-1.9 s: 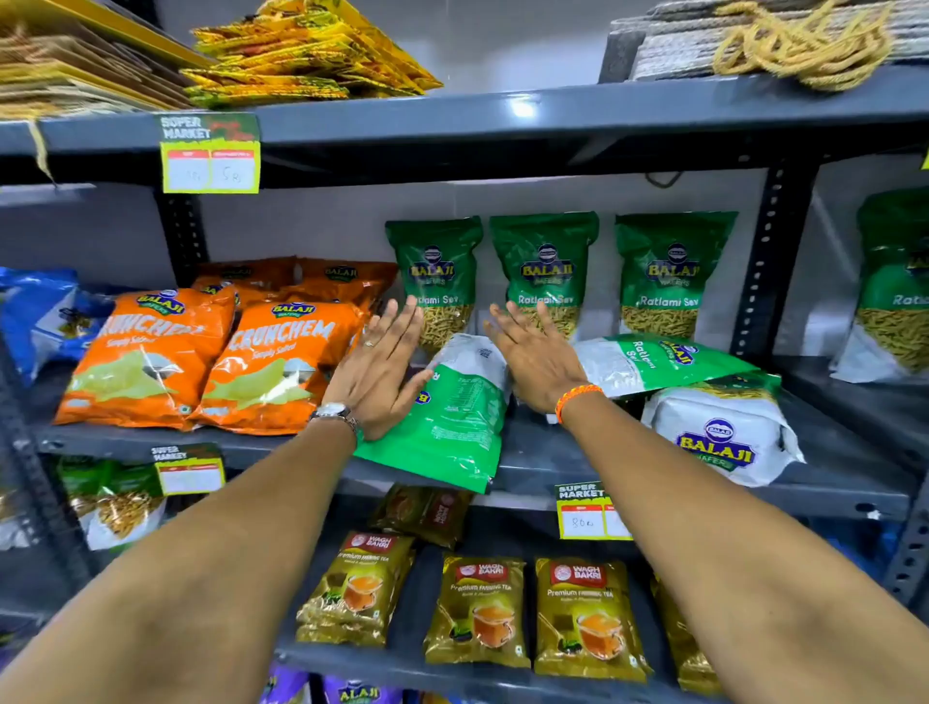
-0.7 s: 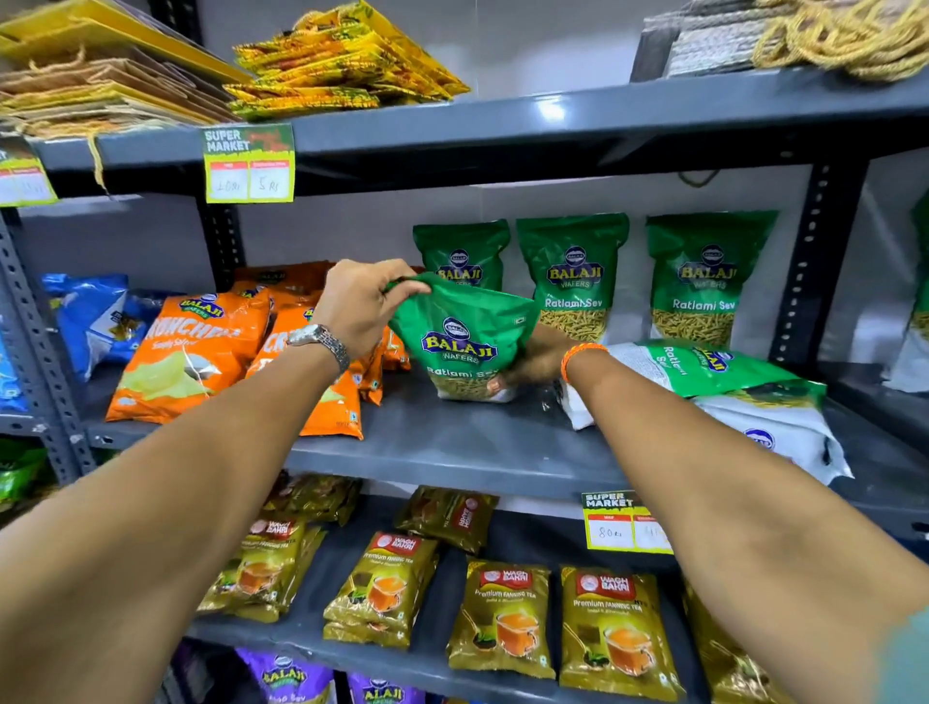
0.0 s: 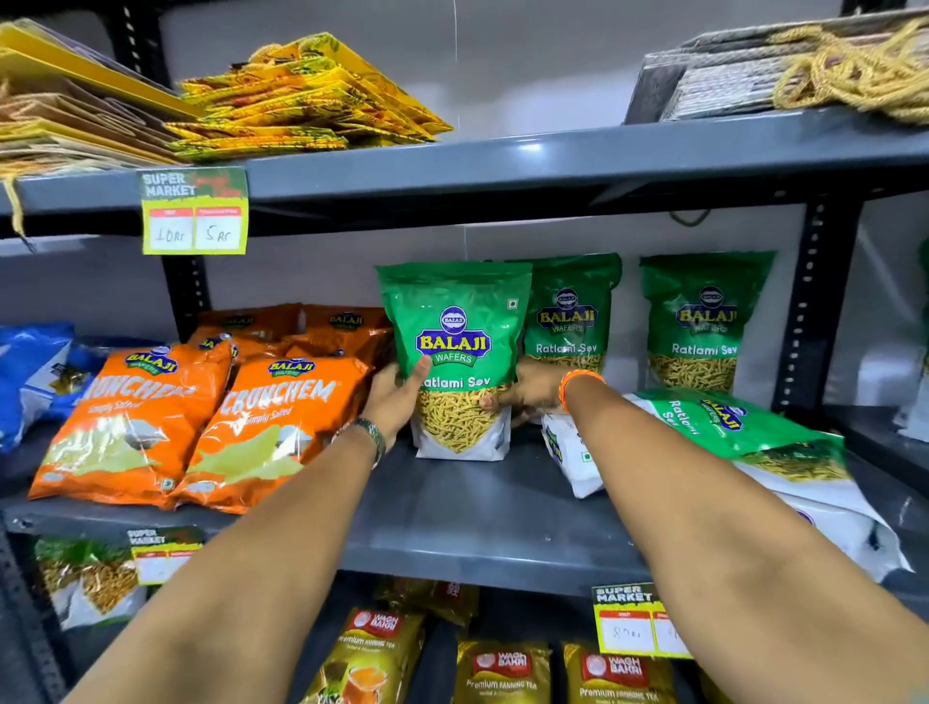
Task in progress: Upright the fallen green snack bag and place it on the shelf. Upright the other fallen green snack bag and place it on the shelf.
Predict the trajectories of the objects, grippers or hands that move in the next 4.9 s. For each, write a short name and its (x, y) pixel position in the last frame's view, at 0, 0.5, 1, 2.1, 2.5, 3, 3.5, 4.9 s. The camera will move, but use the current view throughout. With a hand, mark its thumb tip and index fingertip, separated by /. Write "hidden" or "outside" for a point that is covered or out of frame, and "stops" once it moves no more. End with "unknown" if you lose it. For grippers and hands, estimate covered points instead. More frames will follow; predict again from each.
green Balaji Ratlami Sev bag: (456, 360) (451, 360) (426, 378) (411, 389) stops
green Balaji Ratlami Sev bag: (675, 431) (675, 431) (675, 431) (675, 431) (675, 431) (671, 425) (659, 412) (583, 363)
left hand: (434, 359)/(433, 363) (437, 387)/(431, 391) (409, 409)/(397, 398) (384, 445)/(330, 422) (555, 468)/(542, 415) (633, 486)/(617, 406) (626, 492)/(595, 404) (564, 442)/(536, 413)
right hand: (481, 405)/(480, 384) (473, 403)/(477, 392) (451, 425)/(453, 416) (452, 449)/(465, 416) (621, 371)/(611, 383) (768, 408)/(777, 402) (763, 383)/(764, 381) (591, 391)/(604, 376)

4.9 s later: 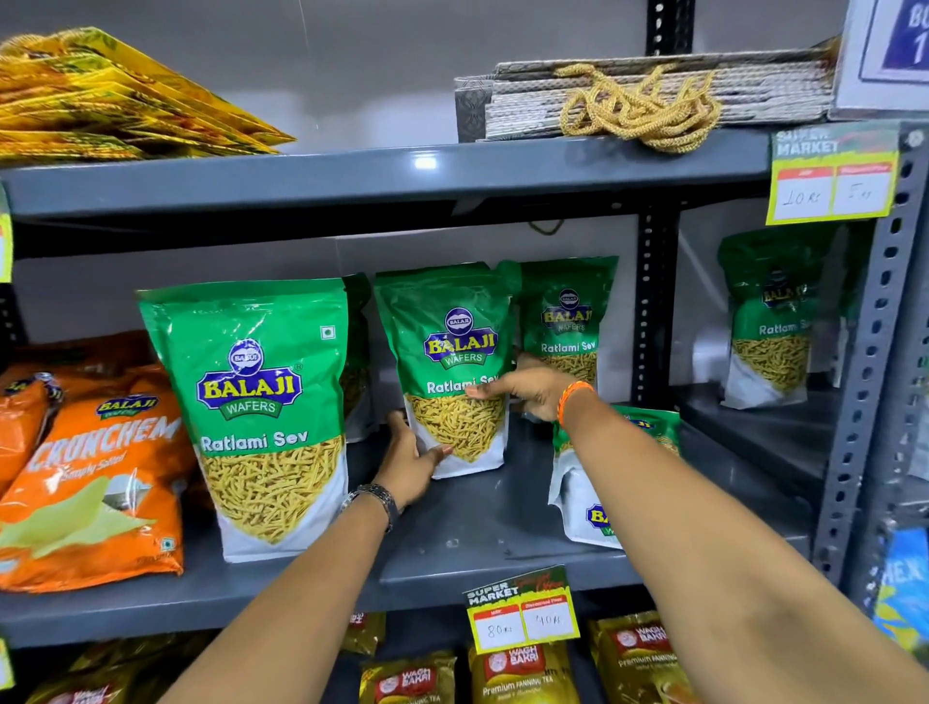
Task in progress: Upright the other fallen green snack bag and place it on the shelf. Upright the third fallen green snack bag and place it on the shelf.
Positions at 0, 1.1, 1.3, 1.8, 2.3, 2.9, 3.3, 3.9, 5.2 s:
green Balaji Ratlami Sev bag: (454, 372) (447, 399) stops
green Balaji Ratlami Sev bag: (602, 472) (602, 472) (602, 472) (602, 472) (602, 472) (624, 467) (654, 437) (620, 351) (621, 378)
left hand: (445, 450)/(416, 424) (436, 485)/(402, 460) (435, 489)/(401, 460) (432, 492)/(401, 468) (435, 497)/(414, 472) (597, 454)/(573, 492) (611, 456)/(592, 443) (594, 448)/(554, 382) (643, 494)/(586, 437)
right hand: (463, 398)/(476, 381) (458, 436)/(476, 409) (455, 439)/(475, 408) (454, 441)/(477, 416) (588, 388)/(607, 379) (631, 431)/(650, 435) (662, 391)/(676, 396) (636, 344)/(658, 314) (630, 466)/(638, 430)

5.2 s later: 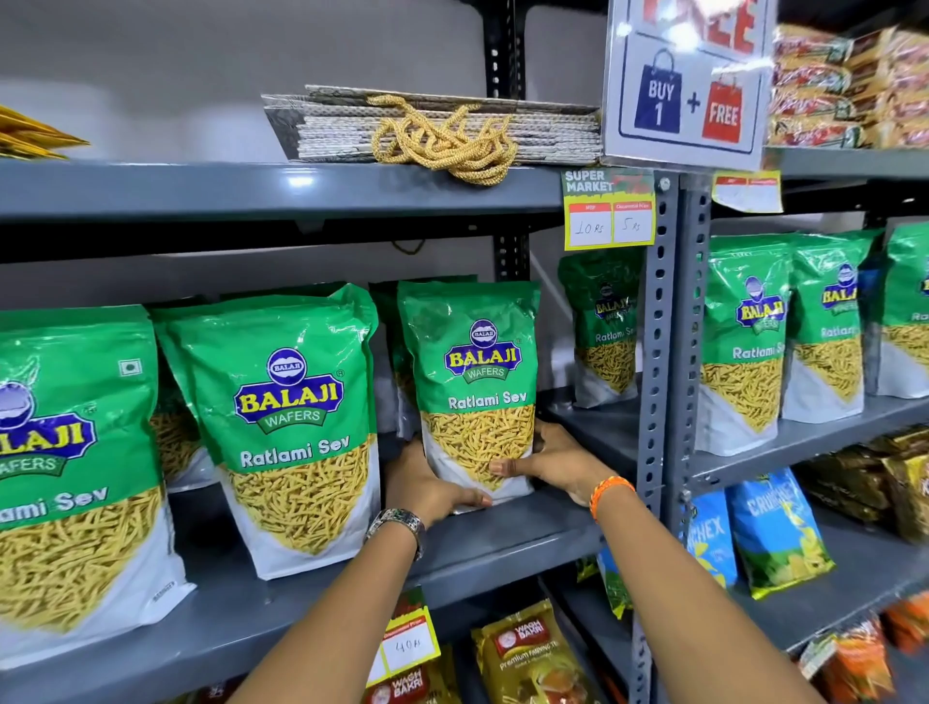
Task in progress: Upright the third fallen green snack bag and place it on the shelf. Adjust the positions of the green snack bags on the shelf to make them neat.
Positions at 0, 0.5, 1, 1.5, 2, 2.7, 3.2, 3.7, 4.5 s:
green Balaji Ratlami Sev bag: (286, 431) (286, 431) (286, 431) (286, 431) (286, 431) (286, 431) (286, 431) (295, 428) (313, 428)
green Balaji Ratlami Sev bag: (475, 390) (491, 400) (493, 400) (492, 401) (486, 401) stops
left hand: (498, 499)/(449, 450) (520, 516)/(465, 464) (507, 523)/(466, 453) (507, 522)/(465, 451) (503, 519)/(459, 456) (500, 519)/(459, 456) (373, 514)/(343, 478) (296, 546)/(256, 510) (307, 550)/(269, 509)
right hand: (489, 474)/(498, 437) (509, 487)/(517, 447) (516, 497)/(518, 443) (517, 497)/(518, 441) (513, 443)/(522, 414) (555, 301)/(554, 293) (489, 358)/(504, 339) (323, 521)/(374, 458) (342, 520)/(377, 469)

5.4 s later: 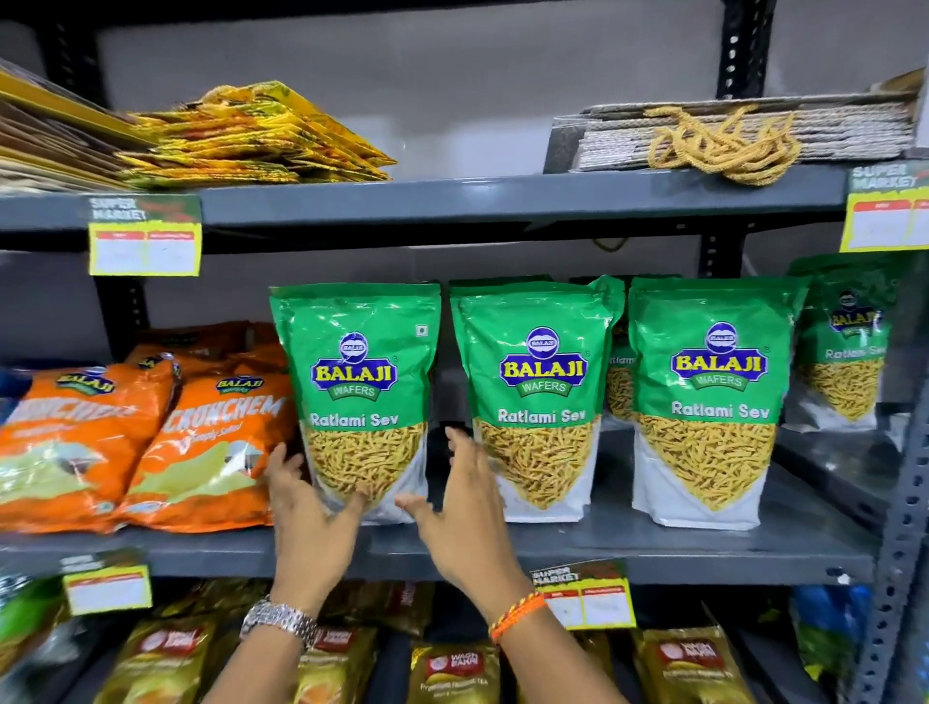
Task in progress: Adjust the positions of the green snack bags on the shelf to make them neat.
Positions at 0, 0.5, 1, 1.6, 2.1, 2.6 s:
left hand: (364, 497)/(288, 450) (379, 506)/(320, 438) (371, 510)/(315, 444) (411, 511)/(312, 436) (419, 512)/(322, 437) (409, 487)/(311, 434)
right hand: (399, 492)/(445, 426) (401, 483)/(431, 444) (404, 487)/(431, 444) (623, 473)/(759, 463) (637, 503)/(764, 449) (646, 477)/(782, 447)

